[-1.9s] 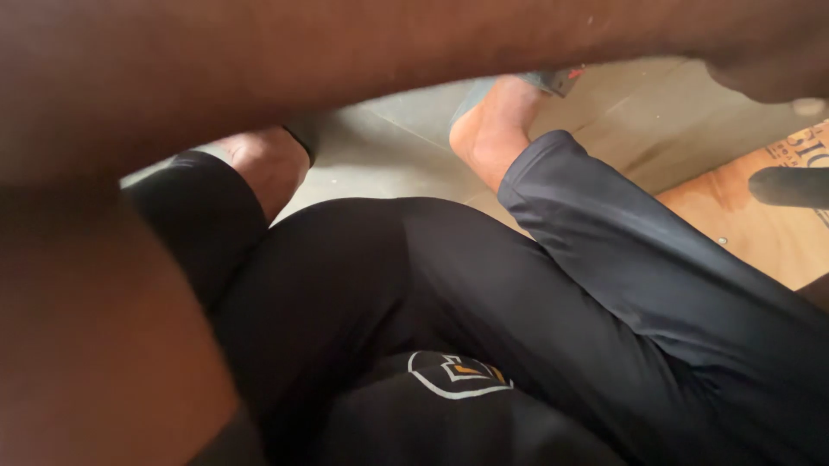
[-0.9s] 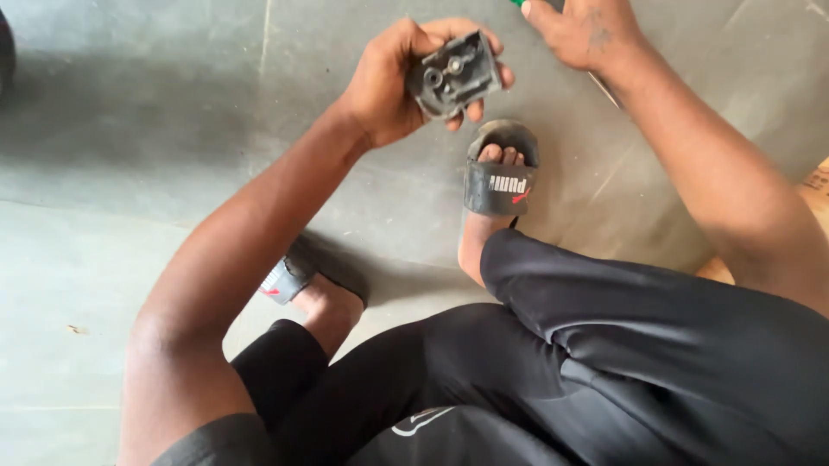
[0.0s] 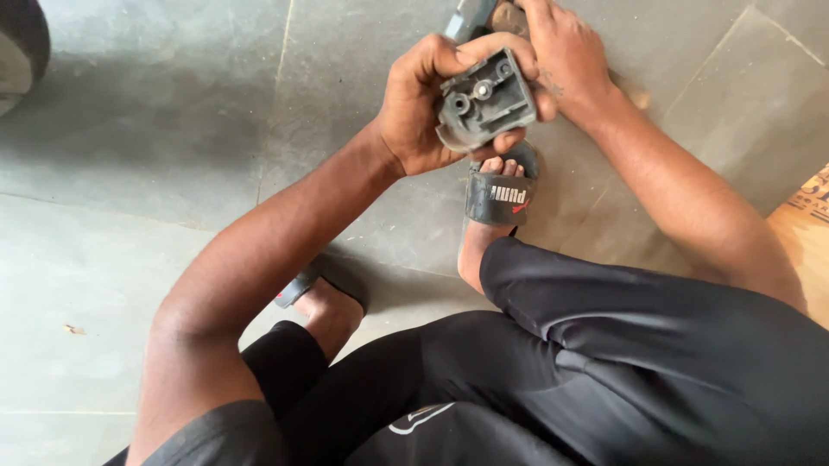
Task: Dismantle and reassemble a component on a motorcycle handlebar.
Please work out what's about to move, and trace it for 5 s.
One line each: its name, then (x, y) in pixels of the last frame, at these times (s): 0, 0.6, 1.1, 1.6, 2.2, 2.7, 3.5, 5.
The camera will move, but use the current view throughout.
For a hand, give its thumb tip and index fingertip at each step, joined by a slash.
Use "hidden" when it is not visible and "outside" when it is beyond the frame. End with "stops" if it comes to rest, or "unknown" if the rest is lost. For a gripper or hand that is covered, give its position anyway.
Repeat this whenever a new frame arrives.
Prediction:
black switch housing cover: (486, 101) (440, 151) hidden hidden hidden hidden hidden hidden
left hand: (463, 58)/(522, 71) (368, 160)/(397, 31) unknown
right hand: (518, 44)/(528, 5) (582, 206)/(637, 112) unknown

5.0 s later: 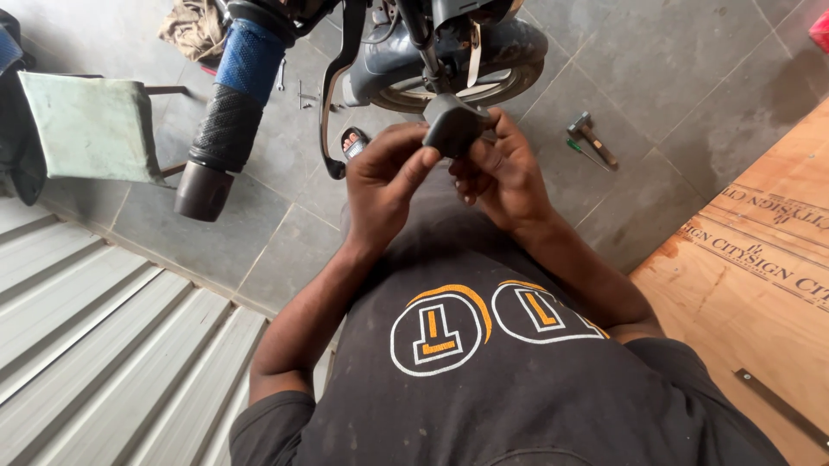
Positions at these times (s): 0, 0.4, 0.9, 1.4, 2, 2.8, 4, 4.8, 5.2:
black switch housing cover: (455, 126) (460, 135) (460, 140) (466, 134) (475, 142) (445, 134) (484, 75) (410, 80) (412, 77)
switch unit with blue button: (263, 4) (263, 4) (263, 4) (263, 4) (263, 4) (263, 4) (263, 4) (340, 44) (345, 56)
left hand: (435, 159)/(437, 134) (420, 134)/(436, 131) (428, 132)/(440, 134) (446, 153)/(456, 122) (450, 156)/(450, 120) (422, 160)/(420, 106) (329, 176)/(328, 154) (342, 98)/(318, 2) (355, 105)/(325, 16)
right hand: (493, 137)/(472, 128) (482, 172)/(487, 154) (494, 161)/(483, 113) (501, 161)/(484, 113) (514, 150)/(484, 118) (515, 108)/(440, 147) (481, 110)/(516, 9) (401, 140)/(440, 28) (394, 125)/(429, 36)

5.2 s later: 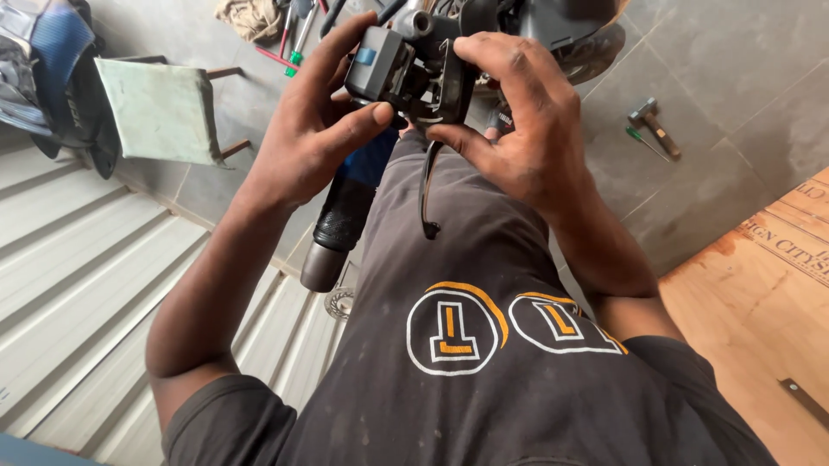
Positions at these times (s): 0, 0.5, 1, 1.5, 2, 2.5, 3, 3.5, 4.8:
black switch housing cover: (447, 88) (450, 96) (470, 91) (456, 110) (454, 103) (444, 95) (447, 75) (422, 58) (398, 95)
switch unit with blue button: (380, 66) (389, 72) (390, 77) (390, 78) (399, 80) (401, 79) (414, 65) (399, 23) (409, 22)
left hand: (387, 114)/(365, 22) (406, 122)/(376, 27) (405, 125)/(374, 31) (411, 129)/(377, 33) (418, 133)/(384, 34) (414, 132)/(384, 38) (455, 118)/(403, 10) (438, 85)/outside (463, 53)/outside
right hand: (425, 135)/(467, 49) (424, 134)/(462, 62) (458, 135)/(495, 47) (462, 152)/(490, 67) (430, 139)/(473, 63) (437, 145)/(468, 97) (455, 121)/(473, 63) (475, 75)/(441, 51) (419, 125)/(403, 100)

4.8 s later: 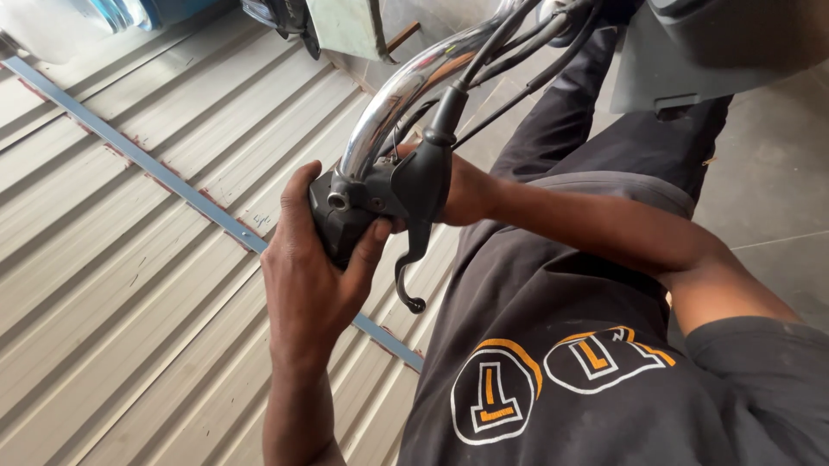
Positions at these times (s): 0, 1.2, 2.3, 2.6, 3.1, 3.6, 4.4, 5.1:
black switch housing cover: (350, 233) (356, 242) (346, 283) (375, 287) (360, 279) (358, 295) (360, 294) (361, 324)
switch unit with blue button: (324, 214) (323, 250) (318, 269) (346, 262) (336, 269) (333, 289) (338, 268) (346, 266)
left hand: (386, 222)/(314, 167) (382, 249)/(324, 197) (318, 289)/(334, 228) (356, 287)/(350, 224) (371, 309)/(350, 223) (355, 325)/(364, 240) (328, 290)/(365, 217) (334, 284)/(370, 218)
right hand: (402, 213)/(392, 184) (394, 244)/(377, 186) (376, 295)/(340, 292) (371, 281)/(337, 284) (374, 274)/(314, 271) (370, 288)/(322, 291) (360, 323)/(346, 308) (363, 333)/(350, 330)

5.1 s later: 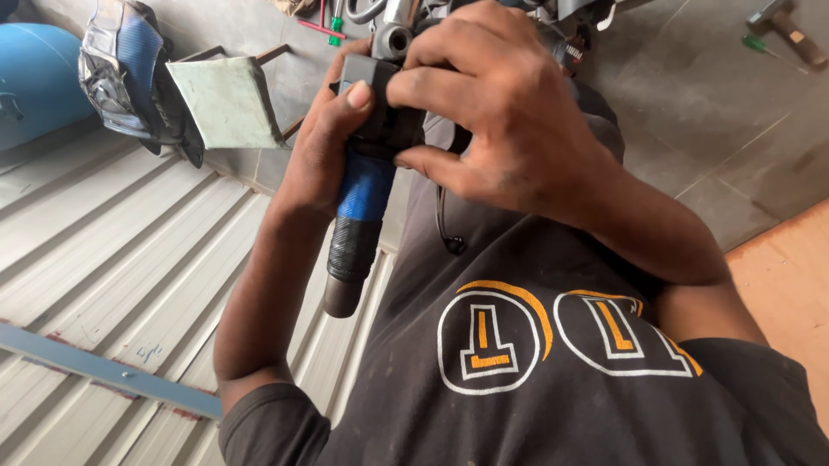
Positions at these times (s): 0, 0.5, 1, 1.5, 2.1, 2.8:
black switch housing cover: (404, 116) (439, 110) (411, 101) (466, 119) (506, 130) (509, 185)
switch unit with blue button: (361, 93) (355, 81) (359, 73) (367, 83) (379, 85) (319, 88)
left hand: (355, 95)/(382, 48) (344, 74)/(383, 40) (369, 93)/(363, 42) (388, 90)/(373, 44) (398, 93)/(381, 52) (482, 295)/(446, 190)
right hand: (397, 161)/(398, 100) (434, 131)/(430, 75) (418, 127)/(422, 55) (483, 154)/(519, 103) (537, 154)/(558, 73) (556, 174)/(538, 179)

